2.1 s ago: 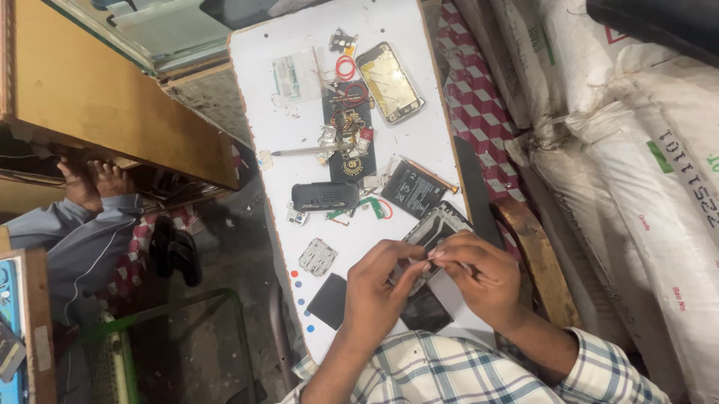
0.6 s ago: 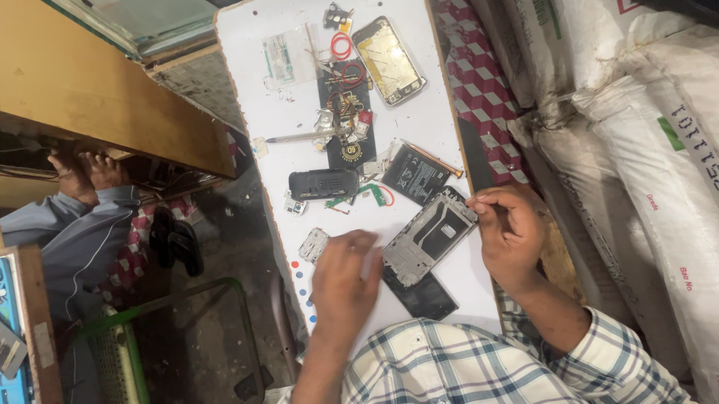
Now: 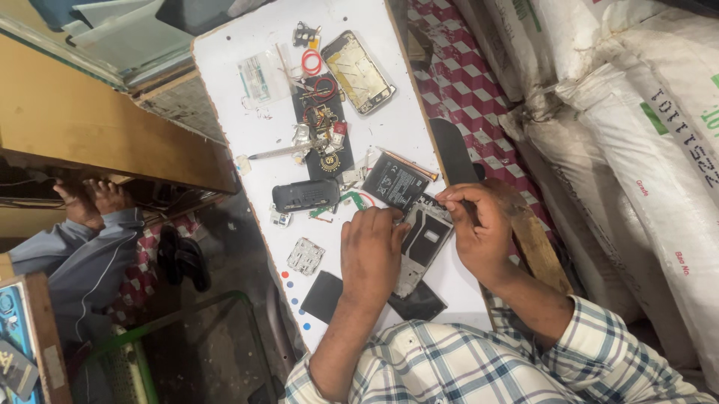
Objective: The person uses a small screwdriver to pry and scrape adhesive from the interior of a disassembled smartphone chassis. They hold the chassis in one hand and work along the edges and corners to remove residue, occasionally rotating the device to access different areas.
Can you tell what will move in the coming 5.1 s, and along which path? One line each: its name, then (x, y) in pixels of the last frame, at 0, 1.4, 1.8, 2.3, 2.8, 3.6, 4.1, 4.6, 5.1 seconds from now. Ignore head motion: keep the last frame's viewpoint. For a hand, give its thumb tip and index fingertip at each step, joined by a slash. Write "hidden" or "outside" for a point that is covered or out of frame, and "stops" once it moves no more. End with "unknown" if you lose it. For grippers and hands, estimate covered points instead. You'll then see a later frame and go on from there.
gray smartphone chassis: (419, 245) (397, 256) (400, 256) (395, 256) (399, 253) (404, 252) stops
small metal scraping tool: (438, 201) (395, 265) (395, 259) (391, 257) (392, 251) (395, 252) stops
left hand: (407, 226)/(399, 217) (375, 239)/(407, 220) (364, 227)/(409, 214) (362, 227)/(409, 212) (360, 229)/(406, 212) (365, 230)/(406, 213) (363, 232)/(407, 215) stops
right hand: (448, 201)/(448, 199) (402, 271)/(399, 264) (401, 267)/(402, 262) (398, 260)/(395, 256) (397, 260)/(397, 254) (401, 258)/(399, 252) (401, 268)/(398, 260) stops

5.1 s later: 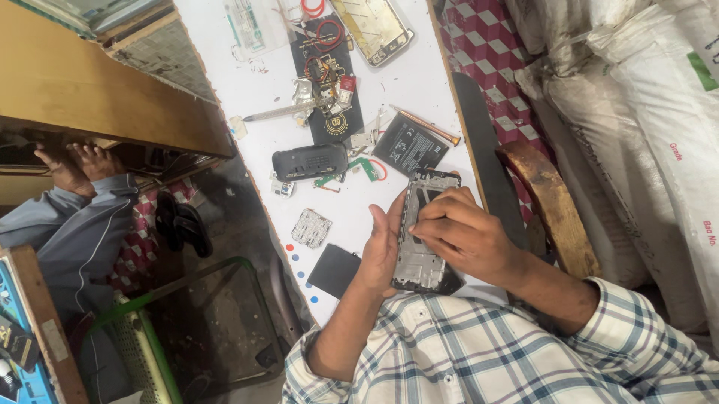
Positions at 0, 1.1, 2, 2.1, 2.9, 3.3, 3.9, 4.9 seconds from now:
small metal scraping tool: (409, 231) (407, 234) (408, 237) (408, 237) (407, 242) (405, 246) (406, 244) (403, 252)
left hand: (369, 208)/(419, 189) (369, 207)/(419, 188) (371, 204)/(426, 183) (371, 206)/(426, 185) (375, 202)/(431, 176) stops
right hand: (415, 239)/(414, 231) (416, 246)/(411, 235) (415, 246)/(411, 237) (416, 247)/(412, 236) (416, 253)/(413, 244) (415, 254)/(413, 247) (412, 253)/(410, 245) (413, 262)/(411, 256)

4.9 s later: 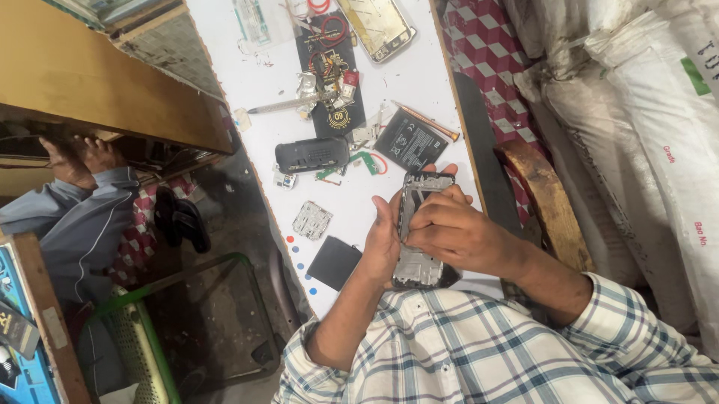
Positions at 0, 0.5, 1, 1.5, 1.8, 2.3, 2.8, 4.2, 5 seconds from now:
gray smartphone chassis: (424, 230) (425, 226) (451, 217) (450, 205) (454, 210) (440, 217) (449, 197) (408, 243) (409, 245)
small metal scraping tool: (404, 244) (417, 237) (428, 232) (457, 190) (472, 177) (442, 209) (452, 184) (392, 244) (391, 254)
left hand: (369, 194)/(435, 168) (379, 186)/(446, 179) (406, 181)/(456, 164) (411, 164)/(463, 159) (419, 164)/(471, 180) (415, 178)/(457, 199) (411, 155)/(451, 160) (341, 209)/(420, 183) (345, 209)/(425, 185)
right hand: (414, 254)/(412, 247) (416, 246)/(412, 238) (435, 231)/(435, 231) (473, 199)/(472, 200) (480, 183)/(481, 181) (453, 212)/(454, 210) (461, 188)/(460, 184) (397, 253)/(399, 242) (397, 268)/(397, 257)

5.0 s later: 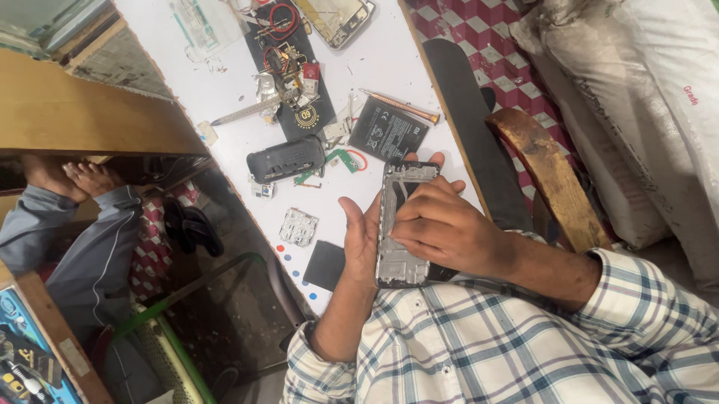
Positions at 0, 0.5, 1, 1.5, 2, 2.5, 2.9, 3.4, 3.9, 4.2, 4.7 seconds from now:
small metal scraping tool: (390, 236) (391, 237) (390, 239) (390, 239) (392, 239) (424, 172) (450, 118) (443, 108) (447, 110) (457, 100) hidden
left hand: (334, 198)/(417, 157) (335, 196)/(420, 156) (338, 195)/(418, 157) (337, 198)/(419, 158) (334, 198)/(416, 160) (349, 206)/(414, 172) (345, 205)/(419, 169) (351, 205)/(426, 173) (348, 205)/(423, 175) (346, 204)/(420, 173) (343, 202)/(418, 172)
right hand: (398, 249)/(395, 238) (399, 248)/(393, 237) (401, 254)/(395, 243) (398, 252)/(394, 242) (400, 249)/(396, 239) (446, 179)/(447, 171) (463, 121)/(461, 114) (450, 112)/(452, 103) (455, 114)/(452, 108) (464, 107)/(466, 95) (445, 119)/(445, 109)

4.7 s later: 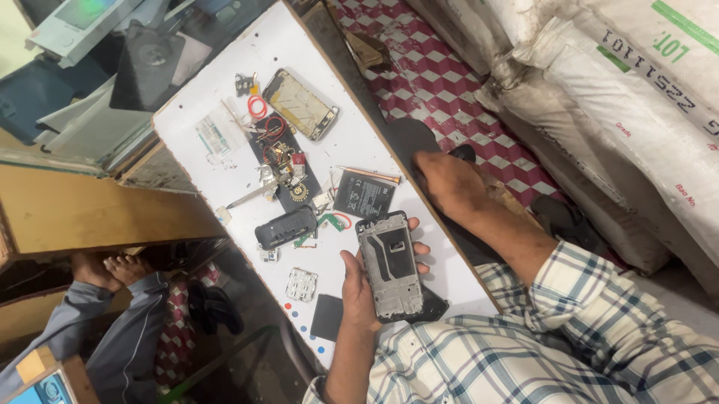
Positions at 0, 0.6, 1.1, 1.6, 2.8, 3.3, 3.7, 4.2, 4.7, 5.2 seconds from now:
small metal scraping tool: hidden hidden (417, 178) (414, 179) (437, 126) (450, 119) (446, 124) (449, 116) (439, 128) (434, 139)
right hand: (422, 174)/(421, 166) (418, 140)/(419, 136) (430, 170)/(421, 170) (429, 173)/(417, 174) (444, 132)/(440, 123) (457, 118)/(450, 115) (453, 121)/(448, 120) (451, 122)/(439, 109) (446, 132)/(437, 126) (442, 138)/(435, 136)

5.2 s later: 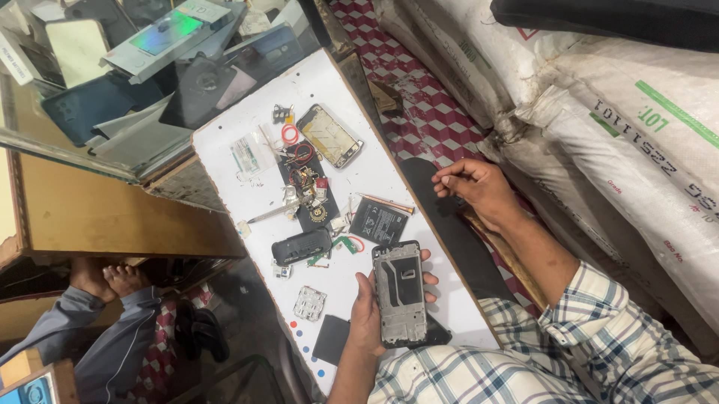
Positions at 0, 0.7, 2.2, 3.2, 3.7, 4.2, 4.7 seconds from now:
small metal scraping tool: (438, 180) (440, 182) (437, 174) (440, 184) (400, 279) (399, 266) (421, 240)
left hand: (353, 271)/(416, 252) (353, 273)/(412, 254) (356, 268)/(410, 250) (350, 276)/(397, 242) (361, 284)/(384, 240) (376, 286)/(399, 250) (369, 286)/(406, 252)
right hand: (445, 180)/(439, 177) (452, 166)/(441, 176) (444, 180)/(442, 174) (443, 188)/(447, 178) (414, 279)/(404, 274) (404, 271)/(402, 262) (420, 243)/(423, 238)

